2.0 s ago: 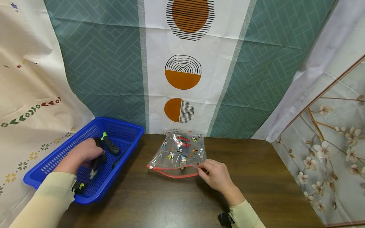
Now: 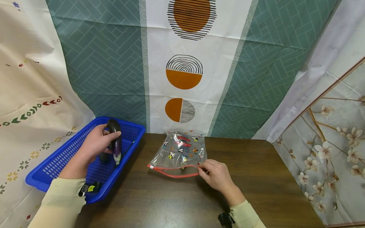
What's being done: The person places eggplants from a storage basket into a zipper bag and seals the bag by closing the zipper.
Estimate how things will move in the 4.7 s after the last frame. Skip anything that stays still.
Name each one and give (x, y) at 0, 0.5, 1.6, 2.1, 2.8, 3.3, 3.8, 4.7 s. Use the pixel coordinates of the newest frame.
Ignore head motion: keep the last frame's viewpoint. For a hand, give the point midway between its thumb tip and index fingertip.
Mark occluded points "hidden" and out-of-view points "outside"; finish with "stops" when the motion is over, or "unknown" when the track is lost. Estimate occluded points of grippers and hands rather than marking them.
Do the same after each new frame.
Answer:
long purple eggplant with pale stem: (116, 141) (123, 141) (149, 154) (155, 159) (163, 166) (168, 172) (171, 177) (174, 189)
left hand: (115, 128) (120, 128) (147, 141) (154, 147) (164, 155) (169, 161) (174, 167) (180, 181)

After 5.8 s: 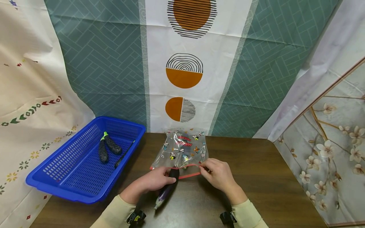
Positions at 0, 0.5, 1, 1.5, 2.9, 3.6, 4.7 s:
long purple eggplant with pale stem: (169, 186) (169, 182) (169, 179) (171, 176) (174, 169) (176, 167) (178, 161)

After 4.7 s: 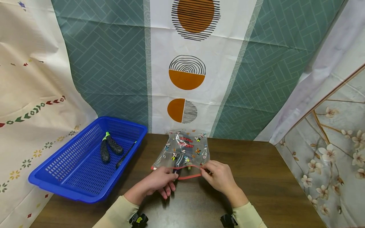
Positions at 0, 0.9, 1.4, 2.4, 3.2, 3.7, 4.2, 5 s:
left hand: (176, 180) (175, 178) (175, 180) (177, 176) (178, 178) (170, 160) (161, 142) (129, 127)

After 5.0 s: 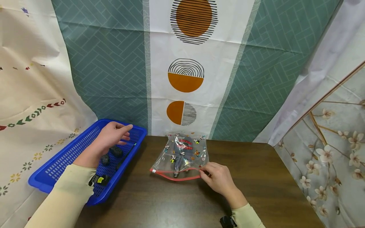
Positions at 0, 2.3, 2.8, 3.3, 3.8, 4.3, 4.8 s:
dark eggplant with bright green stem: (104, 155) hidden (105, 155) (104, 154) (104, 149) (107, 143) (110, 136)

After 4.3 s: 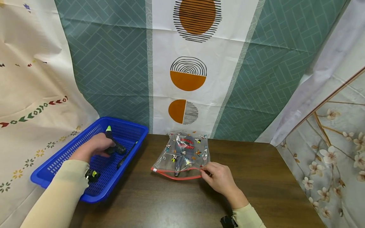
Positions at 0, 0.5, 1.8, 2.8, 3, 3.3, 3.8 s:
dark eggplant with bright green stem: (109, 141) (112, 134) (128, 128) (146, 134) (151, 138) (156, 143) (163, 152)
left hand: (109, 143) (112, 137) (128, 130) (144, 135) (148, 139) (154, 144) (162, 154)

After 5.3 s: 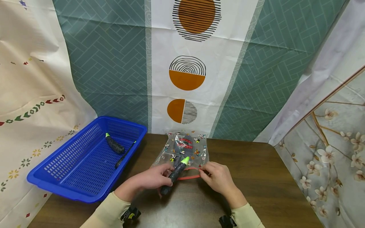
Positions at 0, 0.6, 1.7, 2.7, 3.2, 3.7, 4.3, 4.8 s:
dark eggplant with bright green stem: (175, 176) (176, 182) (177, 185) (180, 181) (181, 178) (182, 178) (182, 175) (183, 172)
left hand: (172, 180) (174, 186) (177, 188) (180, 183) (179, 186) (179, 187) (179, 187) (181, 183)

